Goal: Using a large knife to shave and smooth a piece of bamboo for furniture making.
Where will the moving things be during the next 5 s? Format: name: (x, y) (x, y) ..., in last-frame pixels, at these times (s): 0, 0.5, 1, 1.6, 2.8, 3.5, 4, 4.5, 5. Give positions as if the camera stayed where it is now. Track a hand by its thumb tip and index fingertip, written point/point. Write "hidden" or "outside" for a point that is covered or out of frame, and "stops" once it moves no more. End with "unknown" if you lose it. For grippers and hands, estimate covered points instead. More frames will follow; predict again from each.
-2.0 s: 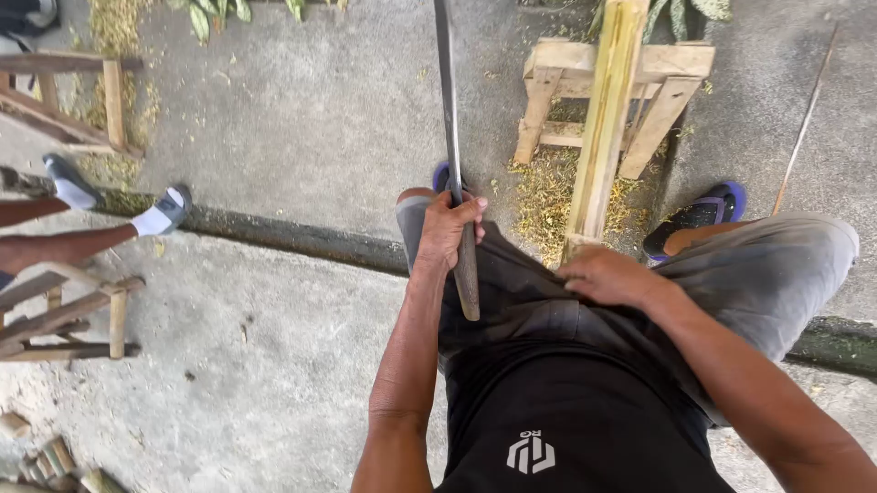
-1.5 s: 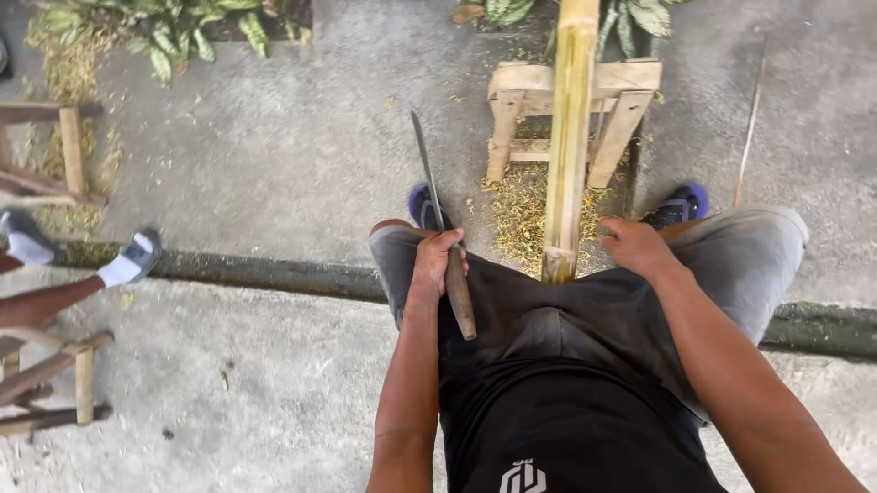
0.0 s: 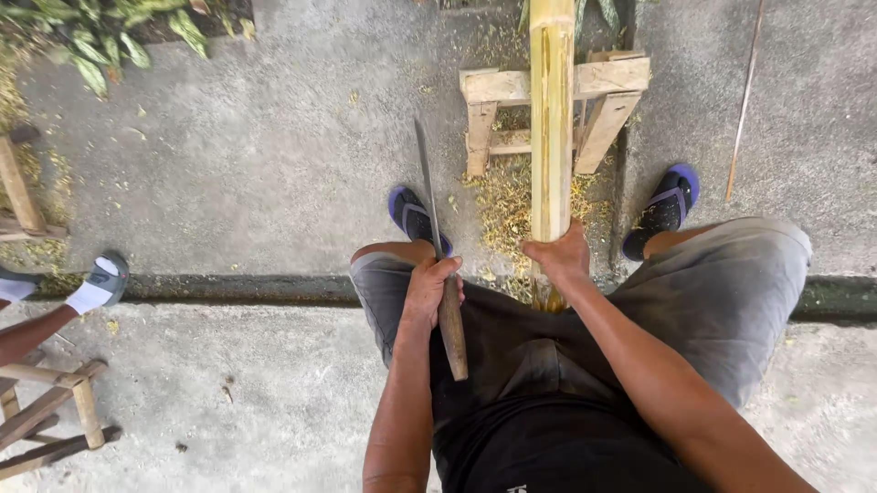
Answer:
large knife with wooden handle: (437, 246) (441, 247) (434, 274) (431, 281) (446, 262) (452, 269) (451, 266) (449, 246) (537, 95)
long bamboo pole: (552, 107) (555, 115) (544, 87) stops
left hand: (456, 258)/(455, 264) (461, 261)/(460, 265) (456, 279)/(456, 280) (454, 281)/(455, 281) (468, 267)/(465, 272) (475, 267)/(472, 274) (474, 264)/(471, 272) (475, 263)/(472, 266) (507, 143)/(492, 144)
right hand: (520, 248)/(560, 225) (531, 250)/(545, 222) (704, 250)/(718, 227) (738, 284)/(739, 269) (752, 260)/(747, 253) (742, 253)/(738, 246) outside/(837, 273) (760, 227)/(758, 220) (600, 62)/outside

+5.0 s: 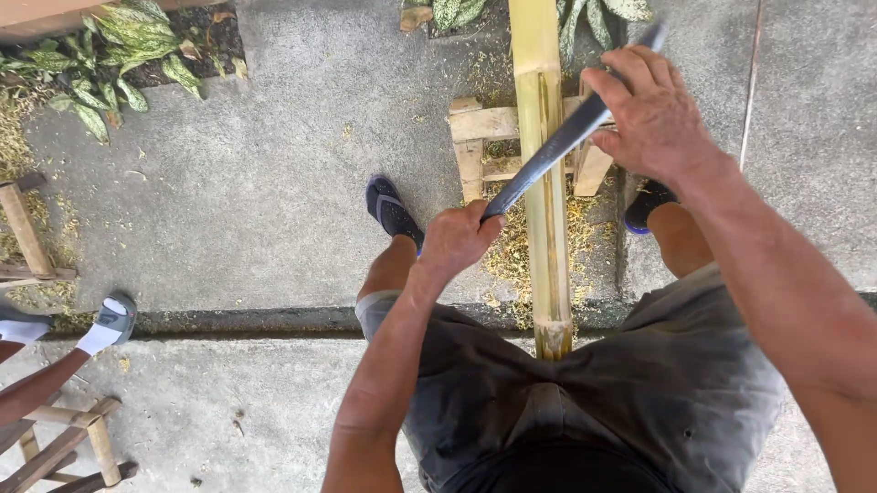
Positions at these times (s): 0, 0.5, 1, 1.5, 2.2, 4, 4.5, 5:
large knife with wooden handle: (528, 175) (507, 102) (509, 71) (506, 85) (535, 226) (513, 107) (510, 95) (519, 139)
left hand: (500, 222)/(485, 220) (485, 114)/(465, 125) (486, 95)/(459, 105) (488, 97)/(458, 116) (496, 252)/(463, 259) (499, 111)/(475, 127) (503, 108)/(476, 123) (501, 151)/(474, 165)
right hand: (591, 142)/(588, 81) (589, 98)/(607, 77) unknown

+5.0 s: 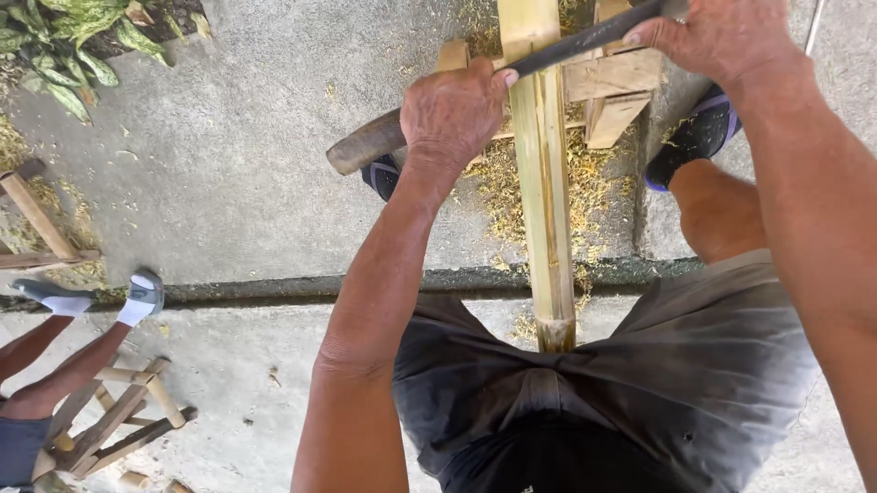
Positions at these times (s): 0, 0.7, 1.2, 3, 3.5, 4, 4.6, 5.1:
large knife with wooden handle: (534, 62) (552, 155) (562, 280) (539, 94) (525, 54) (526, 54) (545, 143) (557, 208)
left hand: (511, 82)/(478, 99) (520, 181)/(490, 190) (532, 302)/(505, 306) (493, 123)/(457, 142) (484, 84)/(448, 98) (486, 86)/(447, 106) (496, 179)/(464, 187) (502, 250)/(470, 253)

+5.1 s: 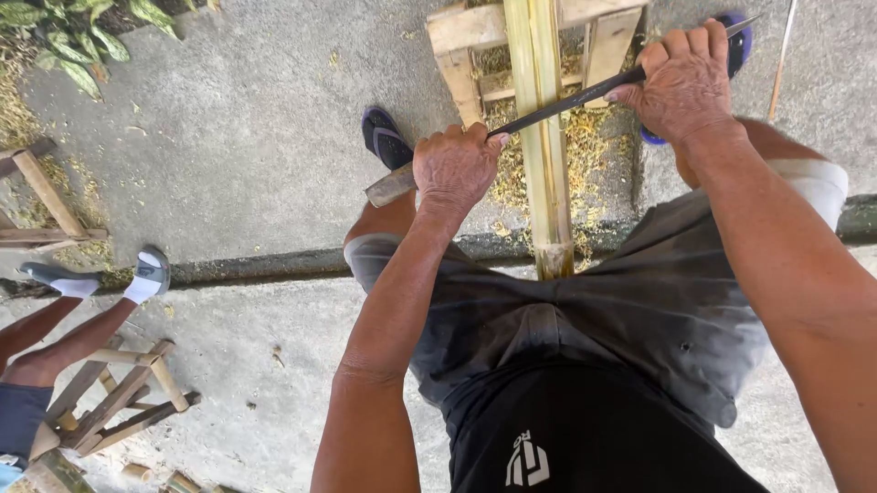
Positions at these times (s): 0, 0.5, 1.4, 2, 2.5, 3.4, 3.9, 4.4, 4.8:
large knife with wooden handle: (558, 107) (551, 185) (514, 23) (549, 147) (559, 218) (548, 133) (557, 192) (540, 171) (548, 195)
left hand: (505, 138)/(475, 150) (508, 214)/(482, 222) (485, 43)/(455, 57) (497, 176)/(472, 180) (505, 247)/(482, 249) (501, 182)/(483, 195) (510, 211)/(493, 214) (505, 189)/(489, 199) (510, 221)/(492, 226)
right hand: (608, 99)/(649, 62) (607, 176)/(643, 140) outside (604, 135)/(652, 105) (606, 215)/(641, 188) (601, 126)/(645, 89) (610, 169)/(642, 138) (602, 156)/(627, 120) (609, 183)/(627, 149)

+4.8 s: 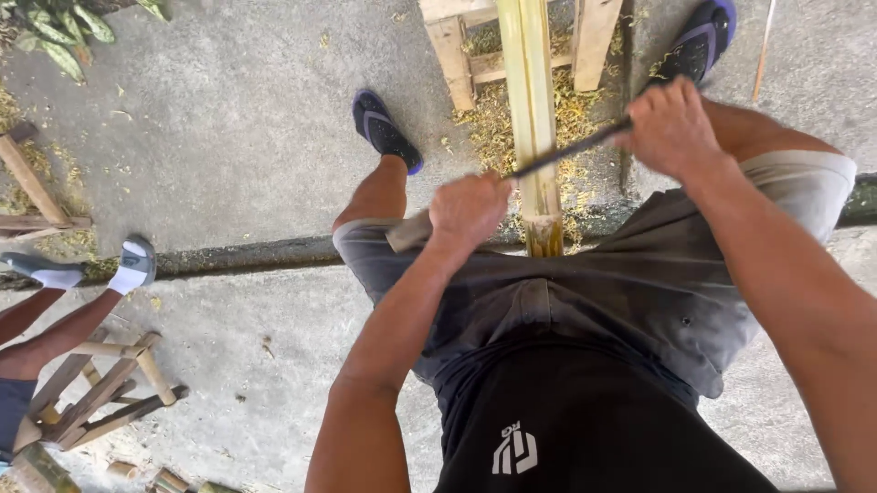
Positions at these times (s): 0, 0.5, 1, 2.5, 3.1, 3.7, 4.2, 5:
large knife with wooden handle: (551, 157) (551, 136) (564, 189) (559, 145) (559, 143) (556, 179) (550, 117) outside
left hand: (513, 181)/(494, 189) (509, 187)/(493, 191) (516, 212)/(495, 217) (508, 184)/(486, 188) (508, 184)/(489, 192) (511, 206)/(493, 213) (499, 140)/(475, 161) outside
right hand: (613, 146)/(632, 112) (614, 150)/(642, 118) (615, 178)/(647, 155) (617, 124)/(652, 99) (616, 126)/(650, 103) (614, 166)/(636, 141) (608, 103)/(643, 83) unknown

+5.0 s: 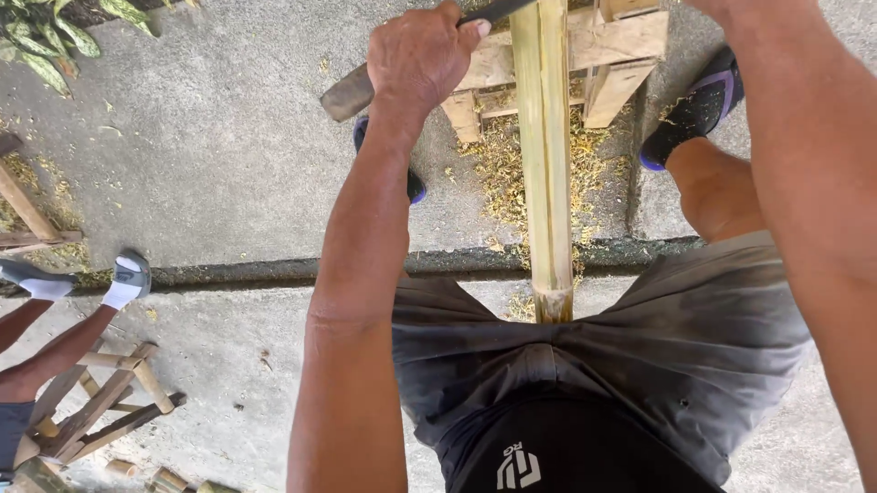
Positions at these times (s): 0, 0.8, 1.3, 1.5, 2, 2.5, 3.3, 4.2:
large knife with wooden handle: (507, 7) (545, 156) (535, 49) (537, 55) (537, 22) (535, 17) (513, 26) (494, 3)
left hand: (485, 33)/(454, 44) (451, 176)/(438, 175) (424, 65)/(417, 70) (424, 56)/(417, 62) (415, 53)/(414, 56) (416, 51)/(418, 54) (422, 41)/(417, 44) (415, 38)/(404, 36)

